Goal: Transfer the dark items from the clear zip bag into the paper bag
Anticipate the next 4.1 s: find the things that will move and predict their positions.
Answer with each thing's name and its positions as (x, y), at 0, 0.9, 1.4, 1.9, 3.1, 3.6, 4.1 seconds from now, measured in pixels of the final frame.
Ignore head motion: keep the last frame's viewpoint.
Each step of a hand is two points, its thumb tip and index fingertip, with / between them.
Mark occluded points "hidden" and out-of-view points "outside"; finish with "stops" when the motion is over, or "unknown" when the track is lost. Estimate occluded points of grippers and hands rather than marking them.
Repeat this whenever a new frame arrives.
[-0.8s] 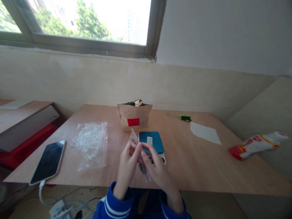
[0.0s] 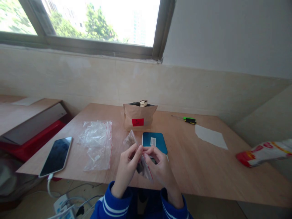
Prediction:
clear zip bag with red seal: (138, 155) (151, 148) (150, 149) (150, 149) (127, 141) stops
tan-brown dried slices: hidden (145, 153) (145, 153) hidden (145, 97) (145, 103) (146, 99)
left hand: (143, 147)/(139, 159) (140, 154)/(144, 145) (141, 154)/(142, 145) (138, 152)/(141, 144) (118, 144)/(123, 140) unknown
right hand: (143, 153)/(144, 157) (166, 141)/(166, 143) (152, 152)/(150, 147) (144, 156)/(147, 145) (143, 100)/(144, 94) (141, 104)/(139, 101) (143, 99)/(144, 95)

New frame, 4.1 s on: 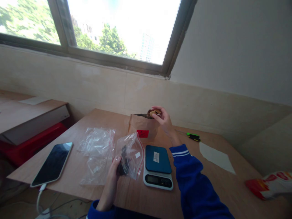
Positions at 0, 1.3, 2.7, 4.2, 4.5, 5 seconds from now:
clear zip bag with red seal: (129, 156) (130, 157) (123, 152) (120, 154) stops
left hand: (120, 156)/(125, 156) (119, 159)/(124, 155) (114, 156)/(117, 151) (109, 156)/(114, 152) stops
right hand: (152, 113)/(153, 108) (153, 116)/(149, 121) (154, 114)/(150, 110) (147, 113)/(144, 115) (151, 113)/(150, 113) (147, 115)/(149, 122)

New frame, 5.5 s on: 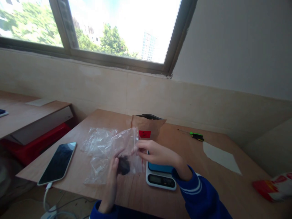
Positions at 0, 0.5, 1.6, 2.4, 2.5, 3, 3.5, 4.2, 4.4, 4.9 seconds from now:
clear zip bag with red seal: (126, 152) (137, 156) (120, 154) (117, 155) (117, 155) (117, 157) (114, 158) (125, 154) (126, 152) (101, 147)
dark dried slice: hidden (132, 164) (152, 115) hidden hidden hidden hidden hidden hidden hidden
dark dried slice: hidden hidden (118, 165) (115, 167) (115, 167) (115, 169) (112, 171) (126, 169) (127, 166) (159, 110)
left hand: (116, 157)/(121, 150) (124, 160)/(127, 152) (107, 156)/(116, 154) (104, 156)/(113, 155) (104, 156)/(113, 156) (104, 157)/(114, 157) (101, 158)/(111, 157) (115, 159)/(119, 153) (115, 157)/(119, 152) (94, 142)/(94, 144)
right hand: (136, 154)/(131, 158) (128, 175)/(128, 162) (151, 116)/(150, 113) (155, 117)/(152, 119) (154, 116)/(152, 119) (156, 114)/(156, 118) (157, 113)/(158, 121) (130, 173)/(122, 166) (133, 174)/(131, 171) (157, 111)/(155, 109)

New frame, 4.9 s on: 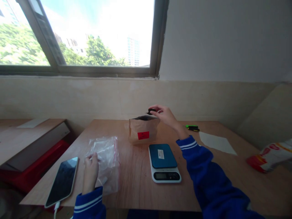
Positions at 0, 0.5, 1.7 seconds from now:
clear zip bag with red seal: (104, 156) (104, 163) (103, 163)
left hand: (96, 152)/(96, 155) (112, 161)/(109, 153) (133, 122)/(130, 119)
right hand: (150, 112)/(149, 110) (150, 119)/(147, 121) (153, 121)/(153, 121)

